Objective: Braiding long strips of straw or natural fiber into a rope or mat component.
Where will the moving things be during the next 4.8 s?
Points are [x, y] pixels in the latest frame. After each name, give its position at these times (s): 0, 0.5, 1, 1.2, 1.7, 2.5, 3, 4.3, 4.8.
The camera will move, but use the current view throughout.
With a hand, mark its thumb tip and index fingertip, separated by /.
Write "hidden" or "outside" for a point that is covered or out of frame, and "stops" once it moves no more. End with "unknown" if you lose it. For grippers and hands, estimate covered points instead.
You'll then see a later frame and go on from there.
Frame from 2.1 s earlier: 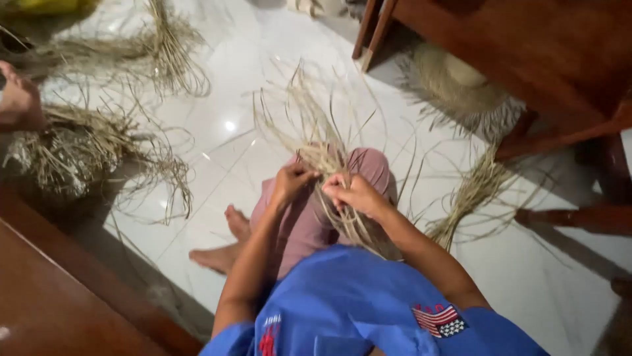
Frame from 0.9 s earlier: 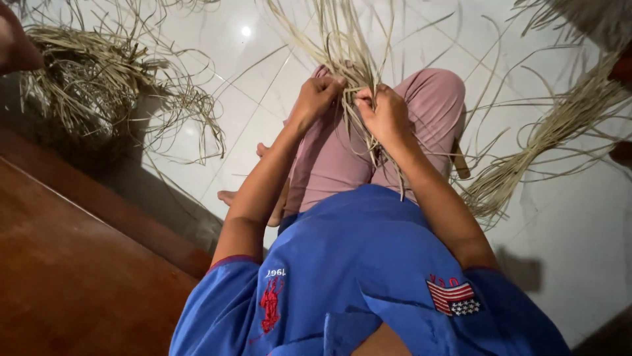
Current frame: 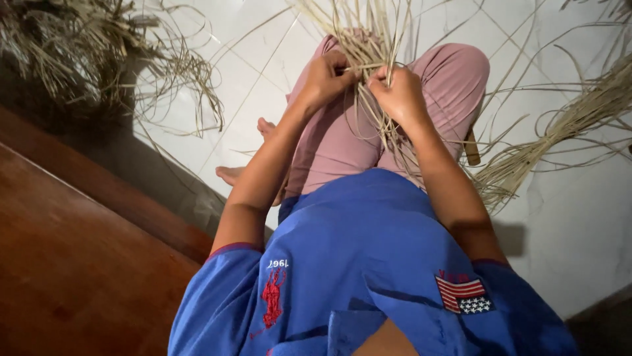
partly braided bundle of straw strips: [367, 57] [366, 58] [355, 61] [353, 64] [357, 63] [371, 67] [365, 64] [360, 67] [358, 66]
left hand: [354, 76]/[353, 76] [351, 74]/[351, 79] [347, 74]/[346, 77] [350, 72]/[348, 76] [352, 69]/[351, 63] [357, 61]/[351, 67] [351, 72]/[353, 67] [352, 75]/[351, 74] [355, 74]/[353, 68]
right hand: [373, 83]/[373, 83] [372, 78]/[371, 84] [355, 46]/[353, 42] [353, 55]/[369, 53] [358, 61]/[363, 54] [387, 55]/[388, 58] [371, 83]/[380, 87] [361, 54]/[356, 55] [364, 61]/[368, 57]

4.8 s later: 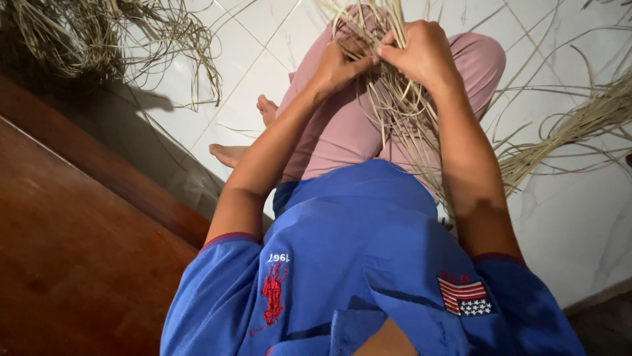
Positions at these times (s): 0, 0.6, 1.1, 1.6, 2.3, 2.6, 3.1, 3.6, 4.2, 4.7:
partly braided bundle of straw strips: [378, 55] [376, 55] [382, 53] [397, 59] [398, 61] [397, 59] [386, 57] [382, 54] [394, 56] [389, 53]
left hand: [374, 63]/[373, 57] [372, 63]/[371, 68] [374, 60]/[375, 41] [381, 58]/[374, 54] [386, 64]/[382, 66] [381, 71]/[383, 60] [386, 63]/[381, 60] [381, 62]/[385, 57] [387, 62]/[387, 55] [376, 58]/[380, 59]
right hand: [385, 51]/[390, 46] [371, 40]/[392, 43] [382, 82]/[385, 82] [410, 43]/[412, 36] [402, 82]/[404, 87] [397, 84]/[399, 86] [392, 51]/[389, 52] [383, 44]/[391, 38] [392, 83]/[392, 81] [396, 79]/[411, 63]

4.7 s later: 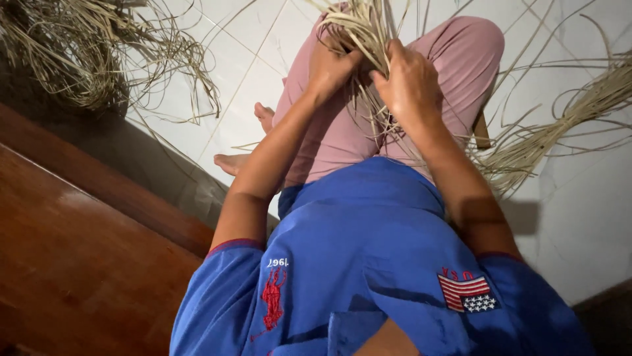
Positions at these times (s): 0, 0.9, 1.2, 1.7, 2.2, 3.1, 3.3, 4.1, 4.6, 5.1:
left hand: [357, 54]/[361, 54] [369, 50]/[364, 45] [363, 51]/[361, 52] [367, 62]/[360, 48] [366, 58]/[367, 51] [361, 59]/[361, 37] [362, 60]/[366, 54] [353, 50]/[358, 43] [362, 54]/[360, 50] [368, 49]/[363, 45]
right hand: [380, 72]/[392, 54] [395, 61]/[396, 59] [389, 68]/[405, 67] [383, 73]/[390, 71] [362, 47]/[372, 54] [364, 40]/[376, 36] [372, 44]/[379, 32] [379, 72]/[387, 62] [382, 58]/[382, 53] [394, 62]/[407, 62]

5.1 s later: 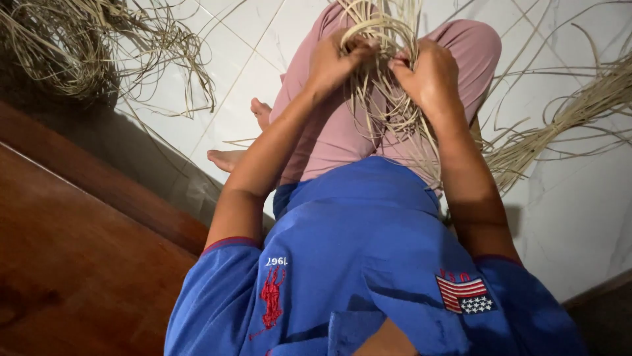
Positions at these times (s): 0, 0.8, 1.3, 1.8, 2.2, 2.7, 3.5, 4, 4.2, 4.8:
partly braided bundle of straw strips: [383, 51] [379, 51] [382, 59] [371, 56] [371, 56] [379, 55] [377, 55] [375, 56] [378, 56] [371, 48]
left hand: [374, 48]/[369, 44] [366, 66]/[363, 50] [371, 60]/[368, 52] [365, 56]/[364, 41] [367, 56]/[365, 52] [365, 64]/[366, 55] [367, 67]/[364, 54] [374, 65]/[366, 49] [371, 60]/[364, 50] [361, 52]/[358, 47]
right hand: [398, 62]/[411, 63] [386, 69]/[391, 70] [372, 30]/[374, 21] [375, 52]/[386, 51] [370, 97]/[367, 84] [385, 67]/[392, 72] [383, 81]/[395, 85] [379, 38]/[373, 48] [384, 16]/outside [366, 26]/[373, 9]

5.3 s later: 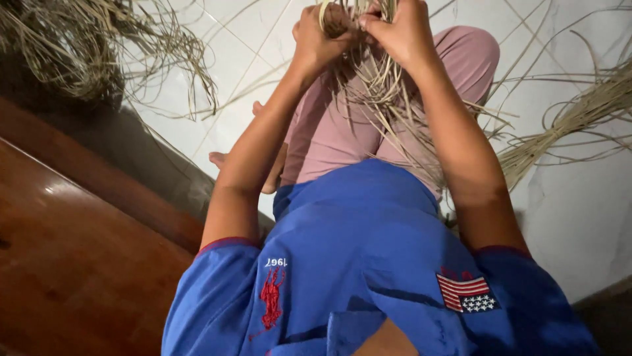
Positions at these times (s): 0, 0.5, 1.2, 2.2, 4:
partly braided bundle of straw strips: [361, 40] [347, 60] [370, 55] [372, 61] [364, 50]
left hand: [358, 36]/[348, 34] [348, 42]/[344, 22] [364, 60]/[357, 14] [366, 66]/[364, 22] [358, 63]/[347, 24]
right hand: [363, 20]/[371, 12] [357, 84]/[359, 83] [373, 69]/[379, 75] [375, 33]/[379, 31] unknown

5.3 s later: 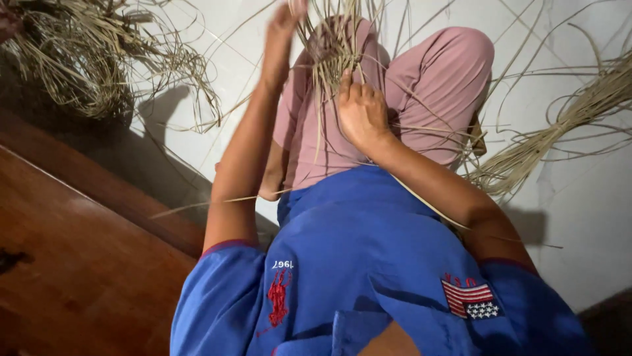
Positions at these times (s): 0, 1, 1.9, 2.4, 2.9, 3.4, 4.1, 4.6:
partly braided bundle of straw strips: [341, 61] [351, 12] [324, 137] [335, 113] [332, 42] [344, 46] [372, 50] [372, 50]
left hand: [305, 18]/[304, 4] outside outside unknown
right hand: [352, 95]/[352, 76] [362, 77]/[351, 87] [348, 159]/[355, 178] [345, 128]/[348, 145] [337, 81]/[333, 97] [387, 152]/[392, 148] [489, 109]/[488, 111] [457, 99]/[453, 92]

